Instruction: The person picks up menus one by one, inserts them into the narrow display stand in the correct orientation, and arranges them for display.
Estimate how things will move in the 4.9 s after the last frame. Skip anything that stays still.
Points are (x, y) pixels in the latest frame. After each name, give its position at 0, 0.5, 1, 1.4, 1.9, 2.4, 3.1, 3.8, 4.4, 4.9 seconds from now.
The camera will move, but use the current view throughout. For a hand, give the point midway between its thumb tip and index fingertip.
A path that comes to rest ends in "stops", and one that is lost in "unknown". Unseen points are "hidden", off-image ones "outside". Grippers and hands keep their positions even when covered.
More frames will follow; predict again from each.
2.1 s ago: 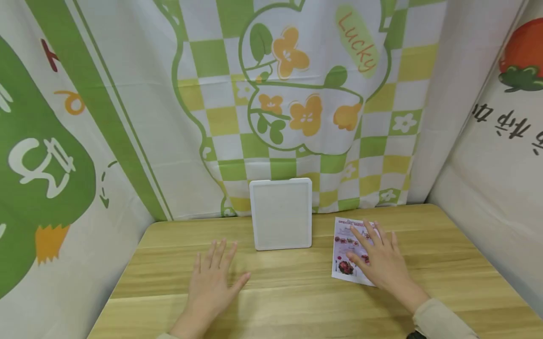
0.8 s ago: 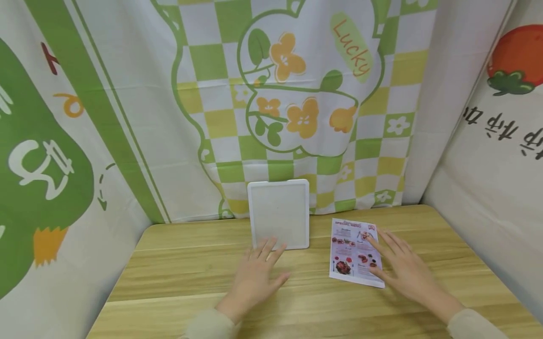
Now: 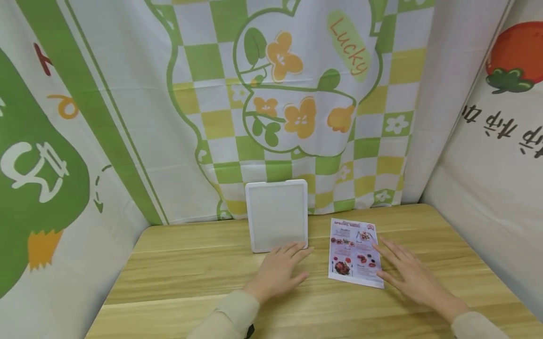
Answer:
printed paper menu sheet: (355, 251) (355, 251) (355, 251) (355, 250) (355, 251) (355, 251) (356, 251) (358, 252) (356, 242) (351, 239)
left hand: (302, 258) (317, 259) (328, 260) (327, 259) (328, 260) (328, 260) (329, 262) (326, 248) (321, 231) (318, 224)
right hand: (365, 256) (365, 259) (368, 261) (366, 262) (363, 265) (365, 261) (367, 252) (370, 249) (372, 241) (369, 237)

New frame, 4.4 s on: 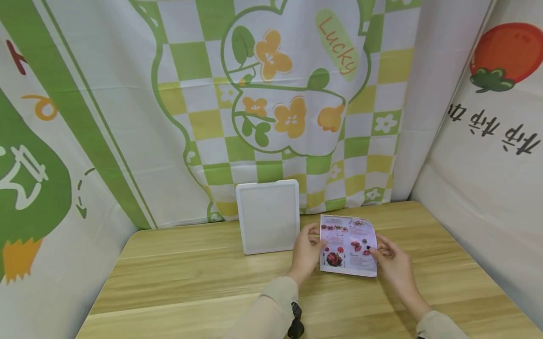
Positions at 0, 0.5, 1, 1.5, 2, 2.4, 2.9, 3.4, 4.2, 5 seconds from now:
printed paper menu sheet: (348, 242) (343, 238) (336, 227) (317, 216) (294, 208) (279, 202) (271, 195) (267, 180) (262, 152) (259, 140)
left hand: (313, 231) (309, 224) (299, 219) (281, 214) (257, 210) (242, 206) (235, 202) (232, 191) (229, 165) (228, 152)
right hand: (364, 240) (361, 236) (354, 231) (337, 220) (315, 206) (300, 199) (291, 193) (289, 179) (285, 153) (281, 139)

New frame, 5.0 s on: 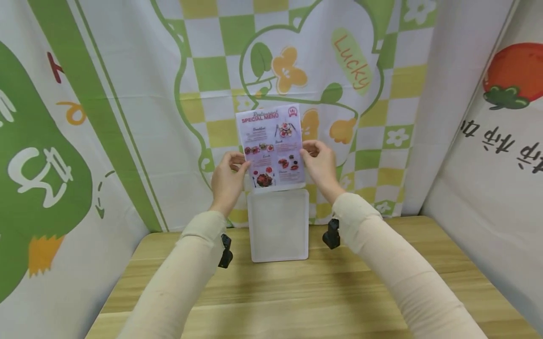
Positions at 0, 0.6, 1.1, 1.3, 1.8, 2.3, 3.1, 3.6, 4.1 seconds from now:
printed paper menu sheet: (272, 149) (271, 149) (272, 155) (272, 159) (275, 172) (275, 182) (277, 194) (278, 199) (278, 203)
left hand: (242, 159) (242, 159) (242, 166) (243, 169) (244, 171) (242, 172) stops
right hand: (294, 148) (293, 148) (293, 155) (293, 158) (294, 170) (292, 175) (290, 171) stops

